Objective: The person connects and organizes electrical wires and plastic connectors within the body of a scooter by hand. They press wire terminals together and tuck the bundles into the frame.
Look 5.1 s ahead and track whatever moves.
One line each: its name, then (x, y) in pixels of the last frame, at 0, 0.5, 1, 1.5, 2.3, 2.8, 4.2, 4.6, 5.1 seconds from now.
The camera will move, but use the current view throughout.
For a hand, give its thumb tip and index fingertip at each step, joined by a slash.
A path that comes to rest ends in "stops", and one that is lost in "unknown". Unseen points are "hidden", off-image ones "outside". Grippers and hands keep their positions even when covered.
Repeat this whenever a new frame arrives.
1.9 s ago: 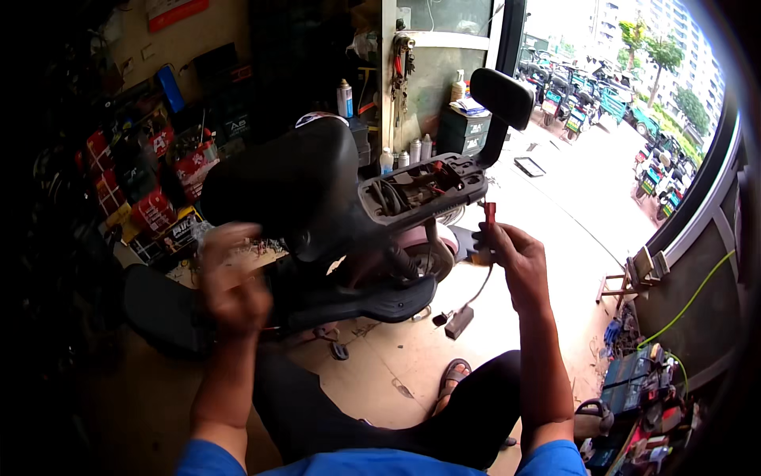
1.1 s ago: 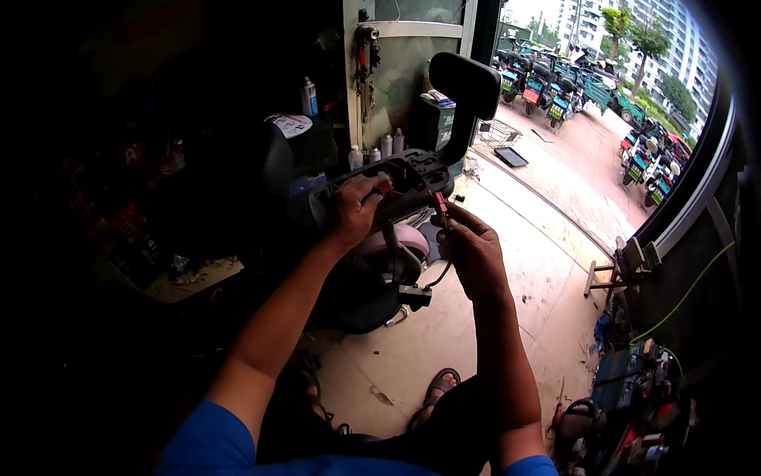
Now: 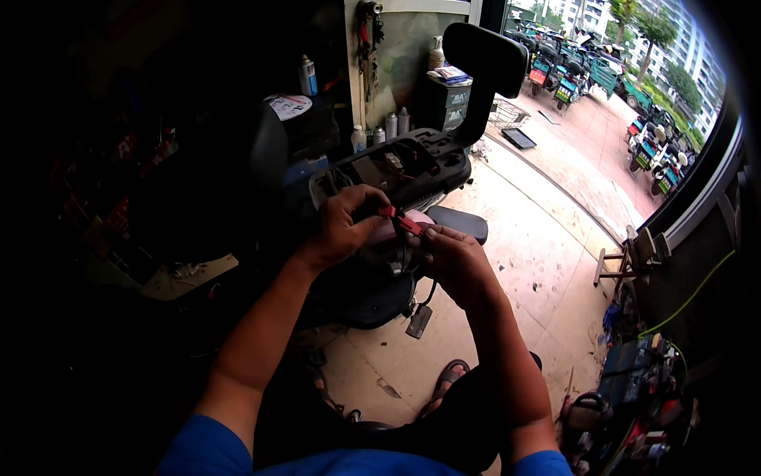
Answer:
small black module with cable and red plug: (419, 321) (413, 308) (409, 308) (412, 298) (408, 298) (406, 299) (406, 293) (417, 307) (405, 353)
left hand: (383, 221)/(385, 205) (386, 226)/(391, 210) (393, 228)/(390, 211) (393, 232)/(392, 216) (395, 230)/(393, 212) (392, 232)/(398, 212) (392, 227)/(403, 206) (389, 251)/(392, 226) (412, 353)/(427, 336)
right hand: (428, 226)/(413, 225) (422, 221)/(410, 230) (418, 222)/(408, 228) (419, 220)/(409, 226) (408, 223)/(403, 225) (404, 221)/(399, 229) (396, 223)/(395, 230) (447, 212)/(411, 226) (437, 244)/(416, 244)

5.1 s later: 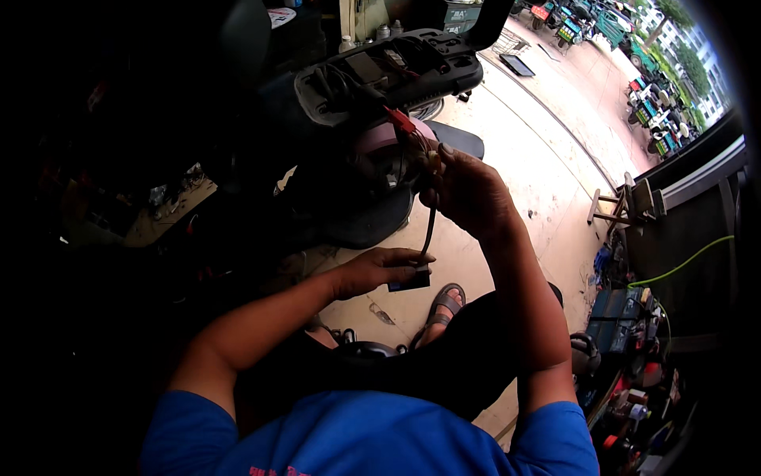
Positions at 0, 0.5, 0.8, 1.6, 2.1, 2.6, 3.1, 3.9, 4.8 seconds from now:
small black module with cable and red plug: (409, 277) (386, 269) (377, 250) (346, 244) (361, 238) (364, 238) (380, 243) (364, 229) (357, 235)
red scooter connector with wires: (396, 117) (408, 102) stops
thin black twist tie: hidden hidden (405, 298) (379, 267) (361, 246) (364, 242) (374, 244) (379, 255) (357, 253)
left hand: (415, 276)/(430, 258) (393, 250)/(416, 249) (385, 229)/(405, 225) (367, 260)/(349, 217) (348, 247)/(350, 243) (351, 245)/(355, 245) (360, 253)/(360, 250) (349, 242)/(353, 242) (338, 230)/(345, 234)
right hand: (451, 147)/(425, 147) (432, 214)/(406, 234) (425, 283)/(408, 276) (381, 206)/(375, 195) (373, 231)/(373, 242) (371, 244)/(364, 237) (385, 246)/(382, 227) (422, 238)/(419, 239) (384, 286)/(372, 284)

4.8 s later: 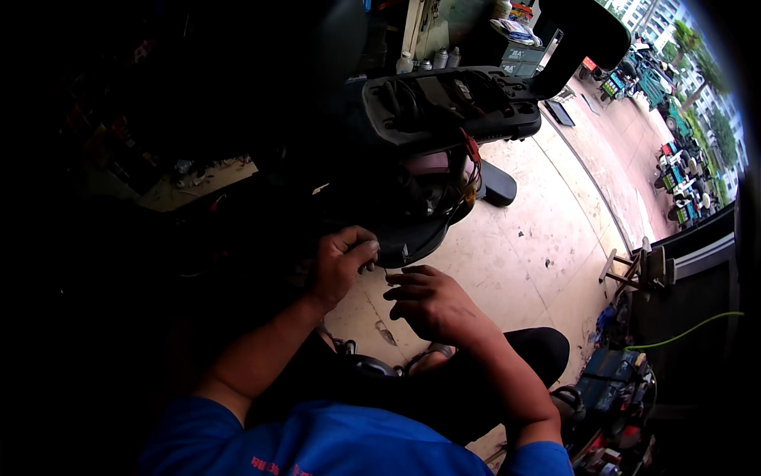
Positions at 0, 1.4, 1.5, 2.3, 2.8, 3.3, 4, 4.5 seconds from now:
small black module with cable and red plug: (392, 255) (414, 277) (424, 279) (471, 264) (452, 256) (479, 145) (503, 88) (496, 76)
thin black twist tie: (385, 271) (401, 270) (405, 268) (567, 166) (492, 312) (492, 312) hidden hidden
left hand: (374, 246)/(380, 251) (389, 283)/(389, 275) (390, 279)/(389, 269) (445, 297)/(442, 244) (439, 264)/(449, 233) (475, 159)/(474, 132) (478, 89)/(495, 62) (468, 85)/(480, 74)
right hand: (409, 310)/(398, 306) (418, 282)/(409, 274) (426, 274)/(420, 269) (566, 204)/(557, 195) (573, 240)/(611, 217) (493, 196)/(501, 147) (520, 109)/(508, 115) (508, 82)/(515, 86)

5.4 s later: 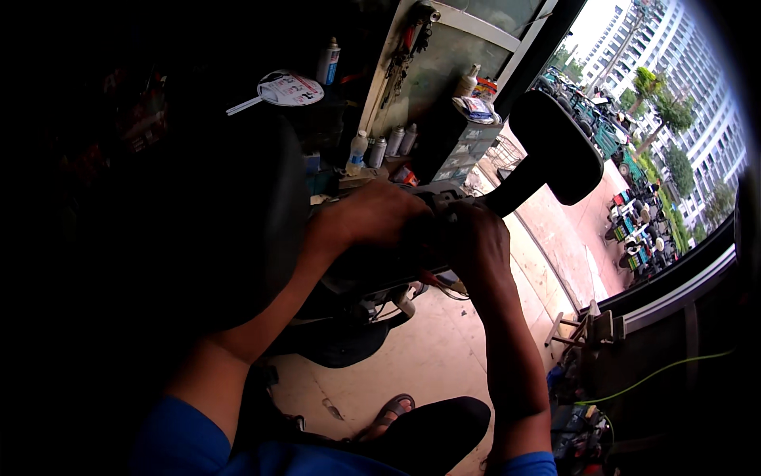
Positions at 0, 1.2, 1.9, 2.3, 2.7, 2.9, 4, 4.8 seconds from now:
small black module with cable and red plug: (438, 217) (431, 219) (432, 219) (430, 218) (427, 214) (426, 217) (417, 220) (431, 205)
left hand: (411, 238)/(424, 223) (391, 231)/(408, 223) (389, 230)/(407, 223) (384, 227)/(409, 224) (389, 237)/(410, 234) stops
right hand: (445, 227)/(451, 215) (432, 231)/(441, 222) (431, 223)/(435, 214) (429, 229)/(434, 222) (442, 225)/(451, 226) (435, 236)/(446, 229) (426, 222)/(430, 218) (463, 224)/(461, 203)

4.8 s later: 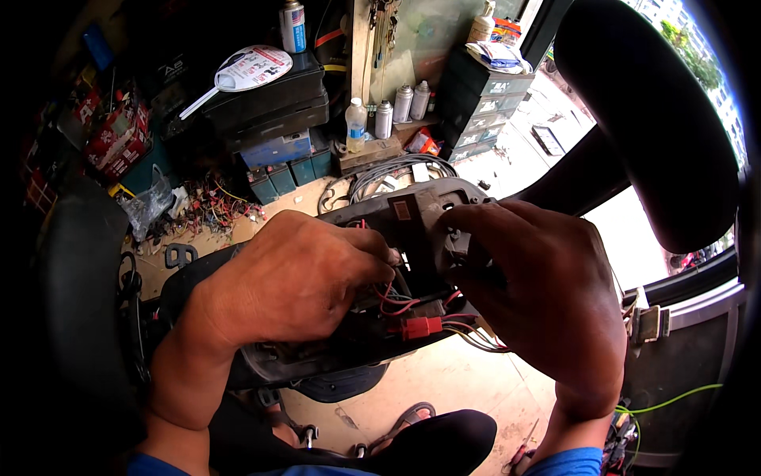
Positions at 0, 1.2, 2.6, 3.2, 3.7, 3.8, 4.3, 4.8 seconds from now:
small black module with cable and red plug: (414, 231) (400, 240) (404, 241) (407, 240) (401, 238) (400, 239) (402, 239) (408, 240)
right hand: (472, 271)/(466, 233) (444, 260)/(450, 259) (445, 270)/(448, 270) (441, 272)/(449, 270) (438, 276)/(444, 273) (444, 270)/(447, 273) (428, 279)/(441, 269) (440, 282)/(444, 270)

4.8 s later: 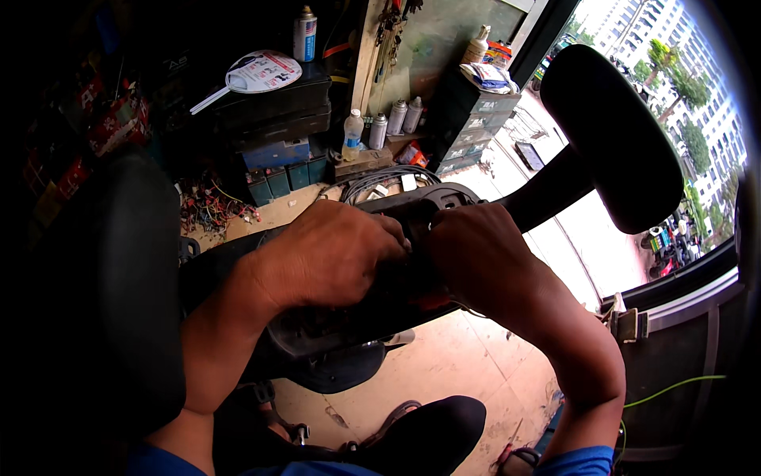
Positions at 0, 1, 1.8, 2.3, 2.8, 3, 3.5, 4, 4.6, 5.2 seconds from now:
red scooter connector with wires: (433, 299) (433, 299) (416, 290) (418, 289) (417, 273) (417, 266) (424, 260) (429, 262) hidden hidden
left hand: (361, 266)/(399, 256) (365, 261)/(403, 253) (380, 287)/(403, 262) (389, 284)/(398, 258) (406, 295)/(401, 266) (407, 275)/(399, 248) (401, 248)/(403, 223) (397, 271)/(406, 242) (390, 268)/(411, 249) (375, 245)/(406, 230)
right hand: (442, 269)/(445, 259) (422, 271)/(435, 249) (451, 253)/(456, 238) (452, 257)/(459, 237) (433, 258)/(434, 243) (433, 256)/(447, 241) (442, 268)/(445, 240) (453, 267)/(440, 257) (428, 266)/(428, 259) (452, 270)/(445, 264)

